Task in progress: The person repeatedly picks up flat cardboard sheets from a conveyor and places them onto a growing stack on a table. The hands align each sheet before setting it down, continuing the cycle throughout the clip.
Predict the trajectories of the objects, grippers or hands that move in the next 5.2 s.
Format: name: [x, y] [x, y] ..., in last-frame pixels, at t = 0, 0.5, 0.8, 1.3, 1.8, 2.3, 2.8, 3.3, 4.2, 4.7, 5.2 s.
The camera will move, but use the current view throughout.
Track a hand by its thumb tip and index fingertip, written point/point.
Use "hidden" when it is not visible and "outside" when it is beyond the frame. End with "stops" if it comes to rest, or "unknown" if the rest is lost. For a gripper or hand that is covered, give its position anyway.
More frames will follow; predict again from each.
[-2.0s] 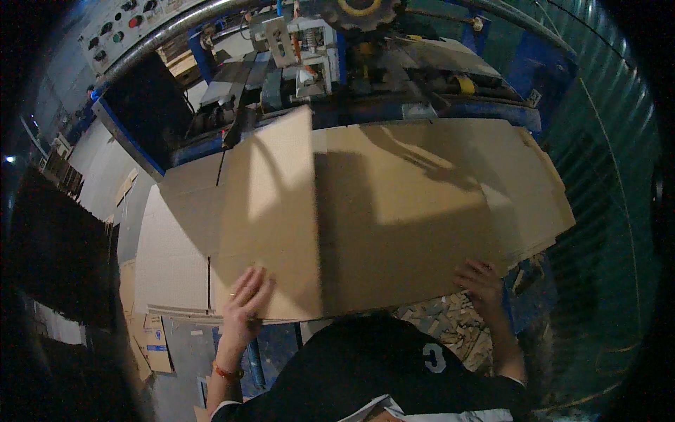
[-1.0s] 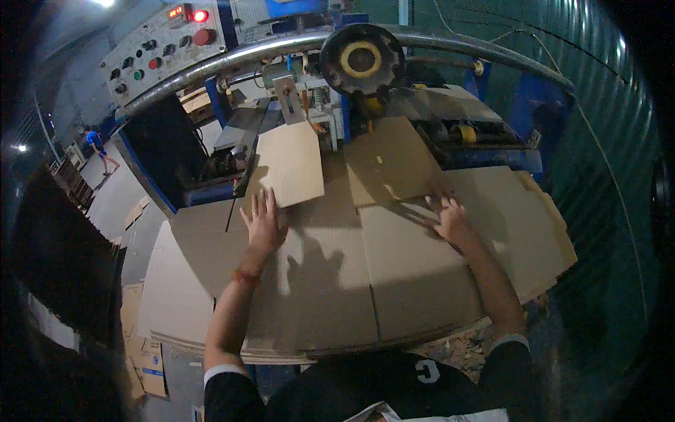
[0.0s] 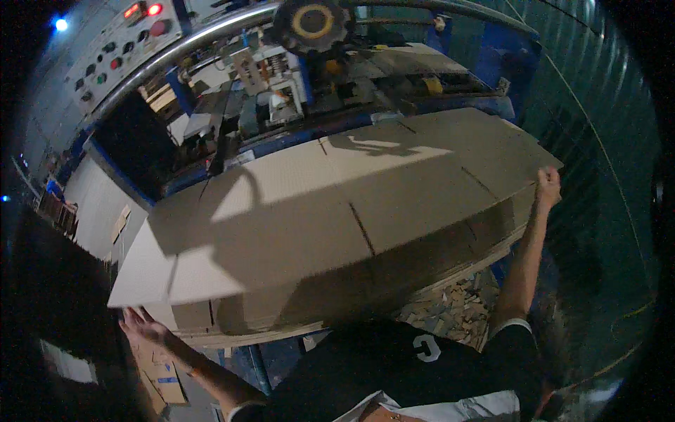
slotted cardboard sheet: [332, 200] [321, 239] [334, 235] [333, 225] [339, 222] [333, 214] [320, 179] [299, 119] hidden hidden hidden
slotted cardboard sheet: [353, 287] [353, 287] [353, 287] [353, 287] [353, 287] [353, 287] [353, 287] [353, 287] [345, 232] [336, 215] [307, 159]
left hand: [124, 324]/[121, 315] [199, 324]/[187, 310] [267, 324]/[280, 303] [219, 263]/[215, 248] [219, 222]/[218, 227] [283, 306]/[270, 265] [245, 256]/[246, 234] [180, 271]/[156, 262] [186, 317]/[178, 309] [265, 299]/[271, 274] [250, 191]/[242, 165]
right hand: [538, 167]/[550, 166] [471, 264]/[472, 248] [426, 300]/[410, 288] [455, 188]/[458, 178] [449, 165]/[452, 172] [457, 254]/[453, 215] [428, 209]/[422, 186] [483, 184]/[502, 171] [512, 249]/[515, 233] [434, 264]/[424, 253] [382, 170]/[378, 150]

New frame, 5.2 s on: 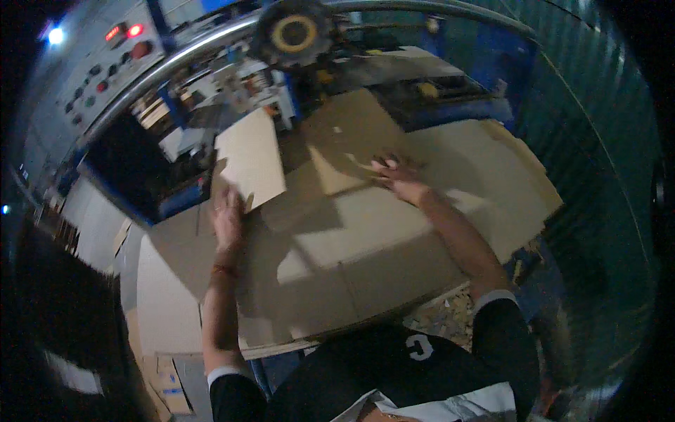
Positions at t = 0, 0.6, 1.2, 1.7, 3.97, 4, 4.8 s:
slotted cardboard sheet: [332, 253] [333, 235] [319, 235] [336, 254] hidden hidden hidden
slotted cardboard sheet: hidden hidden [343, 319] [343, 319] [323, 232] [325, 231] [329, 232]
left hand: [243, 211]/[234, 184] [184, 331]/[172, 337] [120, 295]/[103, 287] [251, 346]/[247, 321] [147, 332]/[140, 325] [146, 325]/[140, 318] [263, 319]/[267, 298]
right hand: [377, 185]/[371, 164] [491, 225]/[511, 212] [527, 210]/[537, 205] [451, 298]/[441, 296] [528, 200]/[537, 193] [529, 194]/[537, 187] [430, 281]/[417, 271]

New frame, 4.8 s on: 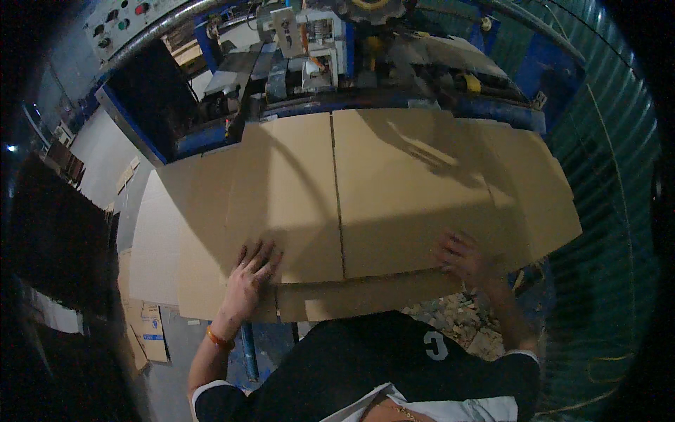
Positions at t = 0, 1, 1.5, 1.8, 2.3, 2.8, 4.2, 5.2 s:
slotted cardboard sheet: [356, 295] [331, 217] [321, 189] [319, 207] [314, 254] [349, 227] [342, 195] [343, 191]
left hand: [273, 275]/[281, 252] [328, 316]/[311, 279] [328, 299]/[303, 268] [293, 271]/[246, 232] [173, 316]/[151, 309] [132, 292]/[134, 280] [273, 254]/[265, 229] [248, 199]/[227, 179]
right hand: [446, 266]/[436, 253] [421, 130]/[425, 119] [463, 23]/[462, 21] unknown

